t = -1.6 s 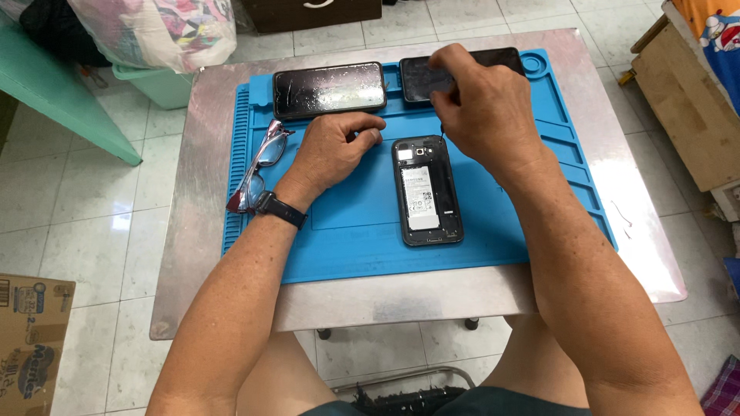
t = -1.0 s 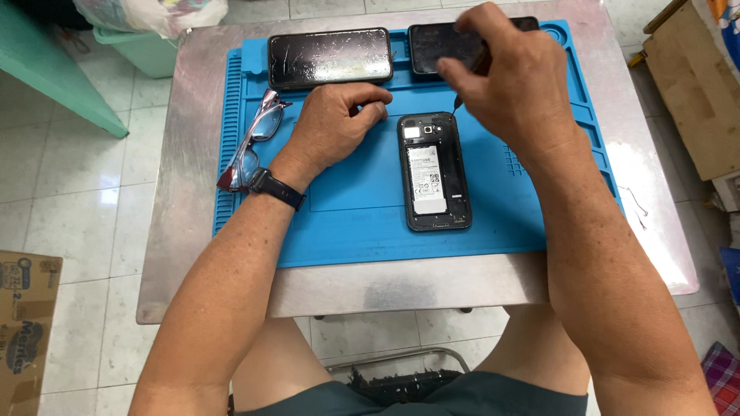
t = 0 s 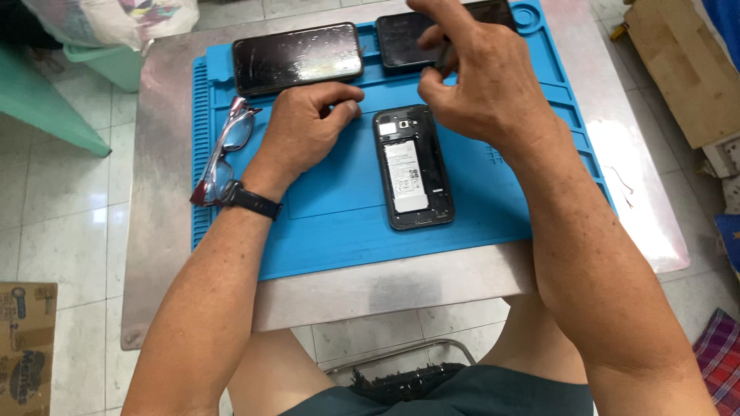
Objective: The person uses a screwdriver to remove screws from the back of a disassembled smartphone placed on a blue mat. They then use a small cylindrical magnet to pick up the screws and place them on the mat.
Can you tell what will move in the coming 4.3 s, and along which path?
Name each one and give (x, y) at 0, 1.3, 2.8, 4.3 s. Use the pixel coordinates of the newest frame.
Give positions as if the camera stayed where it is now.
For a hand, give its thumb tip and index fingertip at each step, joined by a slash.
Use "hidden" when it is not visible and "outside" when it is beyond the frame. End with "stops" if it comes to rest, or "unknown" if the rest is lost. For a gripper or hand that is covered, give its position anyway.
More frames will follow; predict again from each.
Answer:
gold precision screwdriver: (444, 61) (442, 59) (435, 62) (381, 66)
left hand: (355, 103)/(365, 99) (354, 104)/(365, 101) (351, 105)/(362, 101) (357, 114)/(368, 118)
right hand: (440, 75)/outside (441, 59)/outside (426, 63)/(407, 19) (364, 58)/(356, 36)

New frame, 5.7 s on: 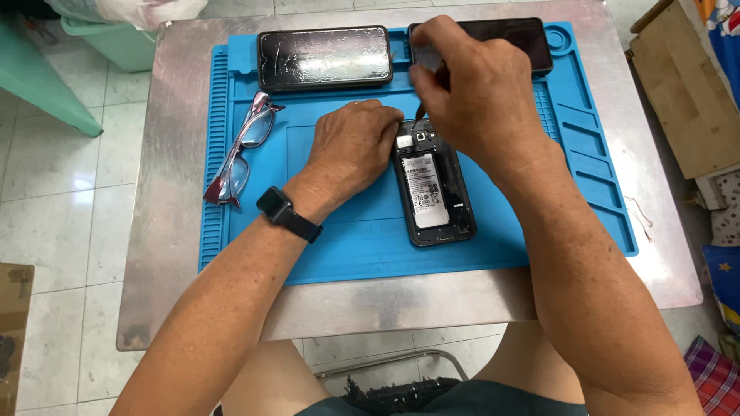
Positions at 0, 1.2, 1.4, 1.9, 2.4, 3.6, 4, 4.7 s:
left hand: (392, 124)/(395, 132) (387, 113)/(411, 104) (386, 113)/(410, 105) stops
right hand: (419, 68)/(418, 41) (420, 77)/(427, 27) (439, 86)/(418, 22) (423, 84)/(405, 29) (433, 85)/(406, 30) (436, 81)/(412, 34) (434, 85)/(414, 39) (420, 84)/(393, 49)

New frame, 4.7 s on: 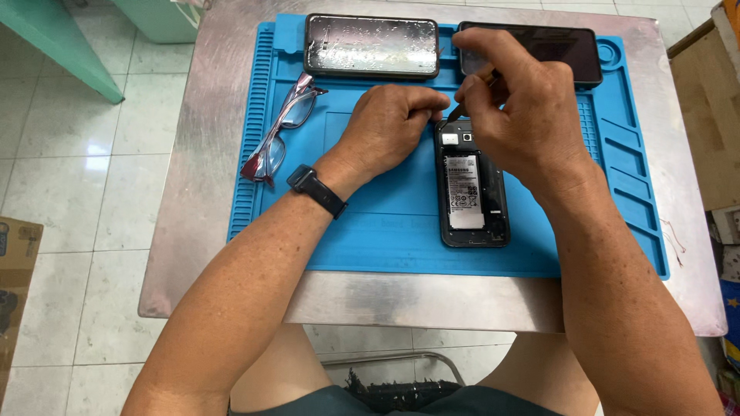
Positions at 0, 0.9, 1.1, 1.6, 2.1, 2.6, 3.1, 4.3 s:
right hand: (478, 80)/(457, 42) (469, 61)/(475, 37) (467, 54)/(479, 39) (478, 55)/(473, 38) (475, 57)/(471, 40) (475, 58)/(471, 41) (473, 58)/(473, 44) (472, 66)/(472, 52)

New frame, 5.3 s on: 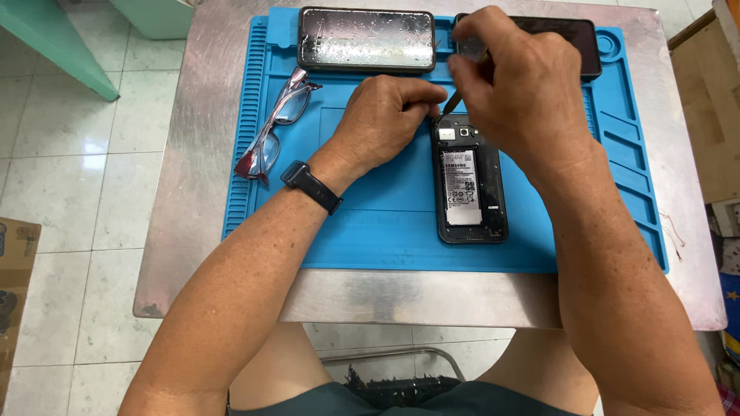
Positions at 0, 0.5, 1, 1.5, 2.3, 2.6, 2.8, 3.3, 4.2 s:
gold precision screwdriver: (474, 73) (476, 76) (472, 72) (469, 76) (462, 81) (470, 74) (504, 64) (563, 94) (544, 102)
left hand: (423, 102)/(450, 95) (423, 104)/(454, 98) (422, 104)/(445, 106) (421, 104)/(450, 104) (425, 106)/(439, 116) (427, 106)/(446, 112) (427, 106)/(449, 100) stops
right hand: (456, 60)/(460, 35) (472, 85)/(446, 27) (446, 70)/(446, 7) (462, 78)/(440, 12) (461, 74)/(447, 8) (458, 76)/outside (498, 55)/outside (574, 73)/(585, 39) (540, 83)/(559, 32)

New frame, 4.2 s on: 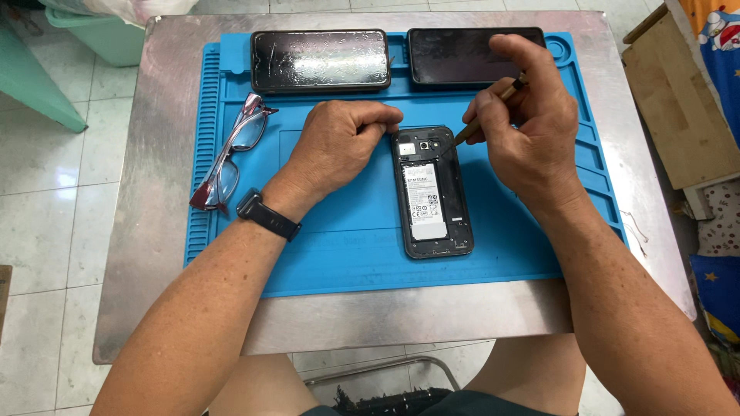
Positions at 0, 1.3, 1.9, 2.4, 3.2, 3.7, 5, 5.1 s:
gold precision screwdriver: (488, 113) (459, 118) (465, 116) (464, 112) (467, 115) (460, 121) (424, 130) (424, 130)
right hand: (483, 94)/(493, 45) (454, 104)/(428, 70) (438, 103)/(442, 66) (454, 132)/(435, 48) (448, 122)/(449, 54) (454, 121)/(437, 63) (416, 122)/(413, 83) (415, 122)/(412, 84)

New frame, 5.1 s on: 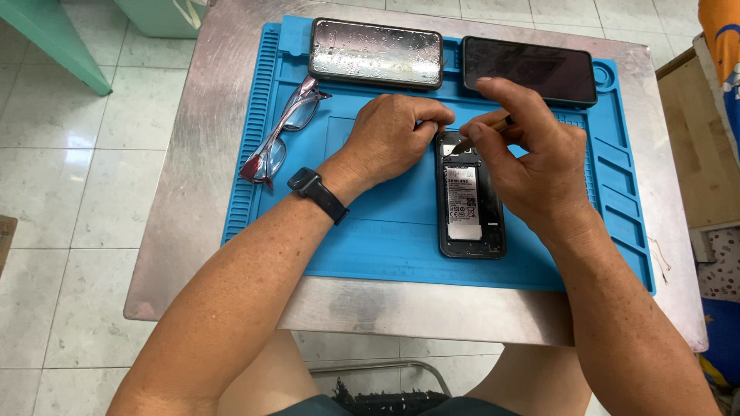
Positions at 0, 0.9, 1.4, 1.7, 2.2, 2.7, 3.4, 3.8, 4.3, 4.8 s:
gold precision screwdriver: (484, 132) (474, 118) (475, 123) (481, 125) (477, 128) (480, 124) (485, 122) (483, 123) (481, 123) (495, 123)
right hand: (475, 124)/(482, 86) (466, 118)/(452, 70) (464, 113)/(457, 78) (473, 128)/(459, 78) (479, 134)/(453, 71) (465, 117)/(472, 61) (463, 117)/(473, 63) (465, 125)/(467, 70) (458, 125)/(462, 81) (478, 117)/(497, 61)

